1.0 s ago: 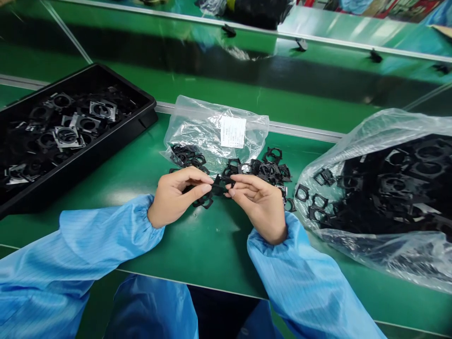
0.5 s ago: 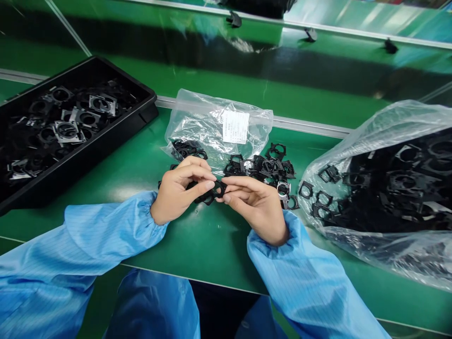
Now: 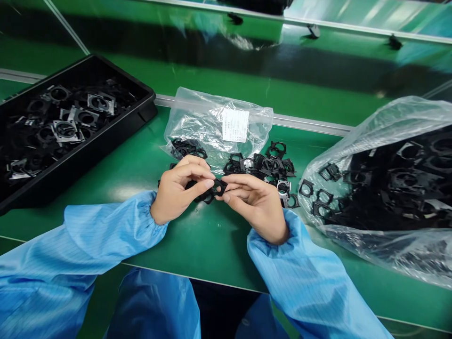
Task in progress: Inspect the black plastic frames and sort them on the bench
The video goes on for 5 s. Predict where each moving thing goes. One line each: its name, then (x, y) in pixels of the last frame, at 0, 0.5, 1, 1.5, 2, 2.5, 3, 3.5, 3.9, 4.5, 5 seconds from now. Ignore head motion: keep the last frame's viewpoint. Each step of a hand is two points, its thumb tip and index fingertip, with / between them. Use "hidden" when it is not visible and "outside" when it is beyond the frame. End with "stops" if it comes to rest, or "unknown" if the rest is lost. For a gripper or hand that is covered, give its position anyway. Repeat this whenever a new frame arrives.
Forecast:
right hand: (218, 197)/(220, 180) (217, 193)/(222, 183) (220, 188)/(228, 185) (220, 185)/(229, 185) (224, 186)/(226, 185) (227, 187)/(223, 175) (223, 185)/(227, 183) (222, 185)/(224, 183) (221, 185)/(225, 185) (223, 185)/(223, 185) (224, 187)/(224, 189)

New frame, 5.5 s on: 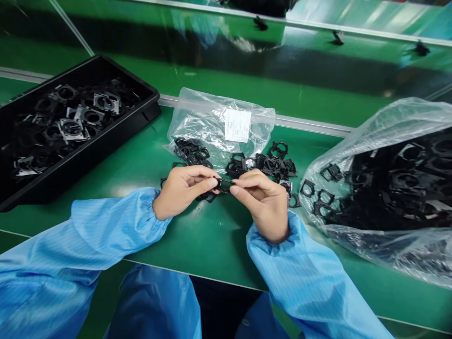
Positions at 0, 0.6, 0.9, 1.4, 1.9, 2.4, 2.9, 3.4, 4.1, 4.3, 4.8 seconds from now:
left hand: (225, 178)/(220, 179) (224, 182)/(217, 182) (225, 182)/(220, 184) (225, 182)/(220, 189) (226, 181)/(217, 188) (226, 184)/(214, 191) (226, 183)/(218, 186) (226, 189)/(221, 187) (225, 186)/(222, 191) (227, 187)/(219, 186) (226, 182)/(218, 181)
right hand: (228, 183)/(233, 186) (225, 184)/(224, 188) (224, 184)/(221, 191) (225, 185)/(221, 194) (223, 182)/(229, 195) (223, 184)/(230, 198) (225, 182)/(228, 197) (227, 179)/(226, 196) (224, 182)/(229, 200) (216, 191)/(223, 193) (219, 189)/(221, 192)

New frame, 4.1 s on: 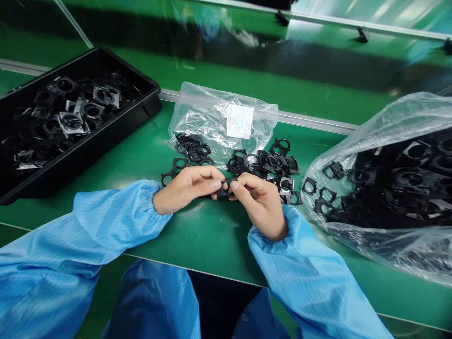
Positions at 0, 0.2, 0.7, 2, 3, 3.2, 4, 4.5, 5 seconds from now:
black plastic frame: (226, 188) (225, 179) (225, 182) (224, 185) (226, 186) (226, 186) (226, 188) (226, 187) (224, 191)
left hand: (226, 183)/(224, 187) (229, 184)/(220, 183) (227, 178)/(219, 178) (229, 180)/(220, 185) (230, 185)/(220, 187) (230, 186)/(219, 186) (230, 189)/(223, 185) (229, 185)/(219, 184) (226, 184)/(219, 186)
right hand: (225, 179)/(230, 197) (217, 187)/(225, 190) (220, 186)/(222, 188) (226, 179)/(229, 197) (226, 179)/(231, 198) (227, 178)/(230, 198) (226, 180)/(228, 183) (225, 181)/(230, 182) (224, 184)/(226, 184)

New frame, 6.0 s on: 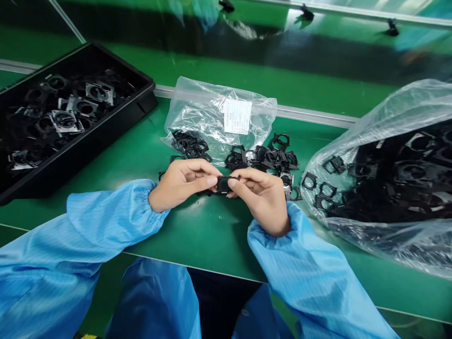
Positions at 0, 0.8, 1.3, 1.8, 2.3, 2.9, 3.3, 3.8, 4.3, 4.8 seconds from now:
left hand: (222, 177)/(220, 179) (224, 183)/(220, 185) (224, 175)/(221, 177) (225, 174)/(220, 176) (224, 175)/(217, 182) stops

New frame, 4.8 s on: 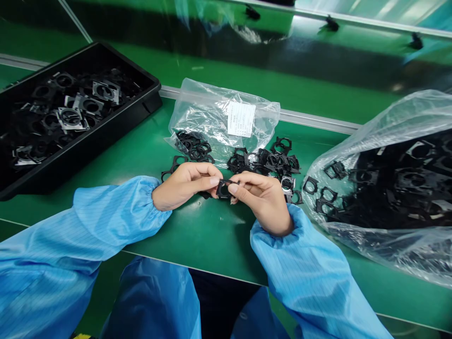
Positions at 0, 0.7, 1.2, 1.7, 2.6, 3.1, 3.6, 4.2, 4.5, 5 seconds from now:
black plastic frame: hidden hidden hidden hidden hidden (279, 167) (272, 169) (258, 167) (244, 160) (245, 162)
thin black plastic frame: hidden hidden hidden hidden hidden hidden hidden (203, 173) (209, 174) (206, 161)
right hand: (225, 186)/(228, 186) (223, 183)/(228, 180) (225, 180)/(226, 178) (229, 180)/(229, 179) (225, 184)/(220, 181) (273, 165)/(272, 153) (267, 165)/(264, 160) (261, 159)/(247, 174) (245, 163)/(242, 173) (251, 162)/(247, 165)

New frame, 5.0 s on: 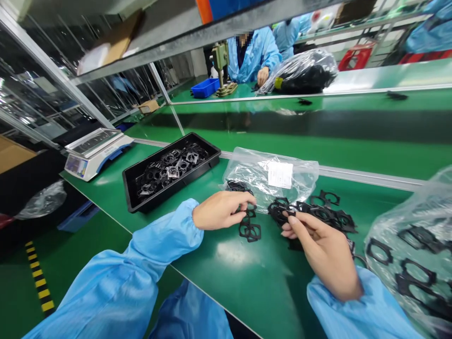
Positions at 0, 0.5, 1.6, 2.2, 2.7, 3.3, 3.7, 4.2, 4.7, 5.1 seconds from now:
black plastic frame: (281, 214) (268, 225) (261, 232) (262, 234) (267, 235) (264, 232) stops
thin black plastic frame: (248, 209) (251, 218) (258, 232) (259, 233) (263, 233) (261, 232) stops
left hand: (244, 209)/(253, 209) (258, 219)/(259, 217) (257, 223)/(259, 223) (259, 227)/(260, 230) (263, 231)/(265, 230) (260, 227)/(258, 230) (260, 225)/(257, 229) (262, 229)/(256, 231) (259, 226)/(254, 228) (259, 224)/(254, 227)
right hand: (286, 214)/(284, 217) (266, 227)/(267, 224) (259, 235)/(258, 226) (256, 239)/(256, 231) (268, 234)/(258, 234) (264, 233)/(258, 228) (266, 229)/(259, 230) (272, 223)/(261, 224) (270, 225)/(258, 223) (270, 228)/(257, 224)

